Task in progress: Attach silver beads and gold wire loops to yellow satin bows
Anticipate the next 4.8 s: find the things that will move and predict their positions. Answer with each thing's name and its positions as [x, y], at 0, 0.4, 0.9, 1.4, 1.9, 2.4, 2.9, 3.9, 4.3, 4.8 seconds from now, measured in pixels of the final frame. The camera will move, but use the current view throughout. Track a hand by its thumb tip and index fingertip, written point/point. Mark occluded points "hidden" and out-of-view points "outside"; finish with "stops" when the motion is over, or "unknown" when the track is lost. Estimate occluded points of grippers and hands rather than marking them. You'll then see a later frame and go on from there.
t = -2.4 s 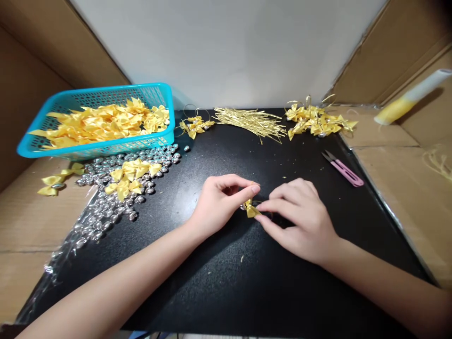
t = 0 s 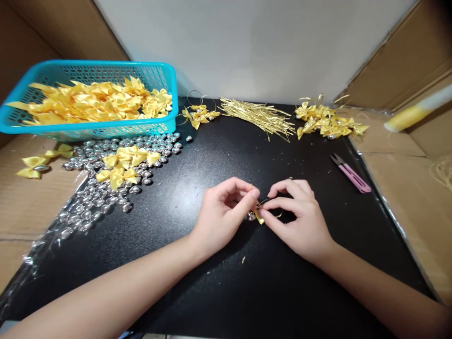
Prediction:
left hand: [260, 192]/[257, 199] [262, 191]/[255, 199] [259, 188]/[253, 196] [260, 206]/[261, 201] [260, 205]/[251, 204] [262, 203]/[252, 204] [255, 199]/[247, 201] [259, 203]/[250, 205] [257, 201]/[252, 206] [256, 199]/[250, 205]

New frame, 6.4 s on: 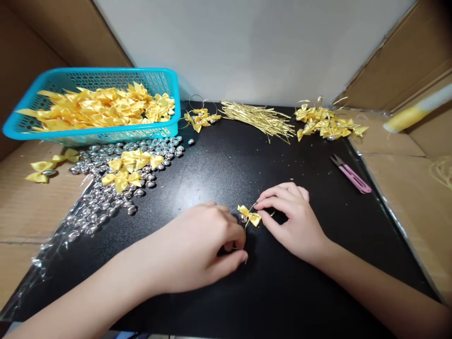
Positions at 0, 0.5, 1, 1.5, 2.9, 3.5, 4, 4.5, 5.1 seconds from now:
yellow satin bow with silver bead and gold cord: [249, 216] [252, 206] [259, 193] [264, 188] [261, 192] [263, 194] [263, 194] [259, 199] [260, 195]
left hand: [243, 257]/[238, 264] [255, 210]/[256, 207] [258, 195]/[261, 195] [265, 196]/[254, 198] [260, 203]/[265, 199] [266, 204]/[259, 200] [262, 205]/[260, 207] [259, 208]/[259, 209] [262, 206]/[269, 205]
right hand: [261, 208]/[257, 213] [266, 198]/[258, 204] [273, 198]/[272, 198] [257, 205]/[257, 200] [269, 199]/[264, 201] [264, 203]/[266, 206] [269, 205]/[270, 210] [268, 206]/[265, 210] [264, 208]/[266, 216]

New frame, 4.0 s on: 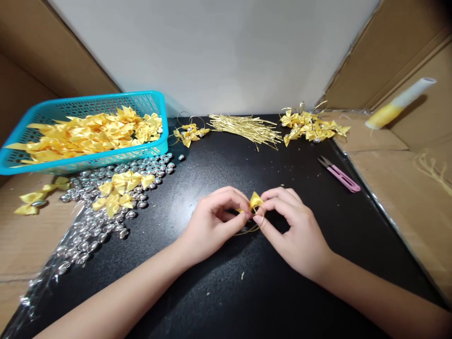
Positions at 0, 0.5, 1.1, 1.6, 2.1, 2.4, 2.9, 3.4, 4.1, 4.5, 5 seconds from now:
yellow satin bow with silver bead and gold cord: [253, 204] [250, 210] [251, 206] [254, 209] [253, 211] [252, 208] [250, 208] [250, 207] [227, 185] [231, 193] [243, 198]
left hand: [252, 217]/[250, 219] [251, 219]/[250, 221] [253, 217]/[260, 215] [253, 218]/[261, 217] [252, 222]/[254, 227] [249, 216]/[254, 222] [250, 218]/[252, 217] [247, 217]/[249, 215] [224, 194]/[231, 195] [226, 195]/[235, 194] [245, 207]/[257, 195]
right hand: [261, 215]/[261, 220] [260, 216]/[257, 221] [256, 219]/[258, 227] [256, 222]/[258, 233] [255, 232]/[262, 251] [260, 227]/[266, 243] [268, 228]/[276, 243] [270, 226]/[278, 237] [296, 195]/[302, 206] stops

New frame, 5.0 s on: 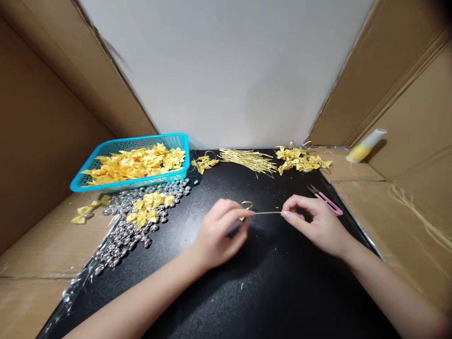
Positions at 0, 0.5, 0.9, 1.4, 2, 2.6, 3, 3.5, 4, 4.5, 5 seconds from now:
yellow satin bow with silver bead and gold cord: [244, 215] [251, 221] [264, 247] [255, 232] [260, 233] [265, 244] [256, 239] [248, 227] [256, 242] [262, 240] [257, 247]
left hand: [246, 221]/[254, 212] [249, 202]/[254, 201] [268, 228]/[264, 233] [258, 214]/[258, 222] [262, 221]/[262, 233] [272, 230]/[269, 243] [263, 224]/[259, 239] [251, 213]/[251, 227] [262, 227]/[258, 241] [264, 234]/[262, 248] [266, 240]/[266, 240]
right hand: [282, 213]/[287, 221] [262, 224]/[262, 232] [265, 218]/[266, 223] [262, 221]/[259, 221] [268, 216]/[263, 205] [267, 216]/[264, 213] [264, 228]/[257, 224] [263, 226]/[256, 226] [266, 231]/[265, 232] [270, 227]/[272, 233] [270, 227]/[271, 233]

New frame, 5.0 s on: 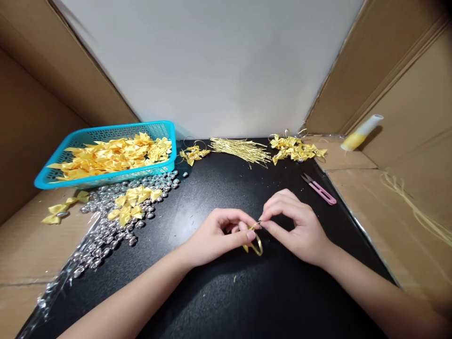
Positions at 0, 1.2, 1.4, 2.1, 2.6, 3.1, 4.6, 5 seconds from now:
yellow satin bow with silver bead and gold cord: [249, 242] [245, 230] [250, 230] [247, 236] [251, 249] [258, 251] [258, 223] [261, 223]
left hand: [258, 234]/[259, 234] [250, 216]/[250, 223] [250, 218]/[252, 224] [252, 217]/[257, 231] [260, 229]/[259, 252] [262, 235]/[259, 252] [253, 225]/[258, 219] [256, 236]/[261, 230]
right hand: [263, 221]/[264, 227] [260, 224]/[254, 223] [258, 225]/[248, 220] [261, 216]/[257, 207] [256, 225]/[254, 214] [248, 237]/[250, 228] [261, 212]/[261, 212] [262, 210]/[263, 212]

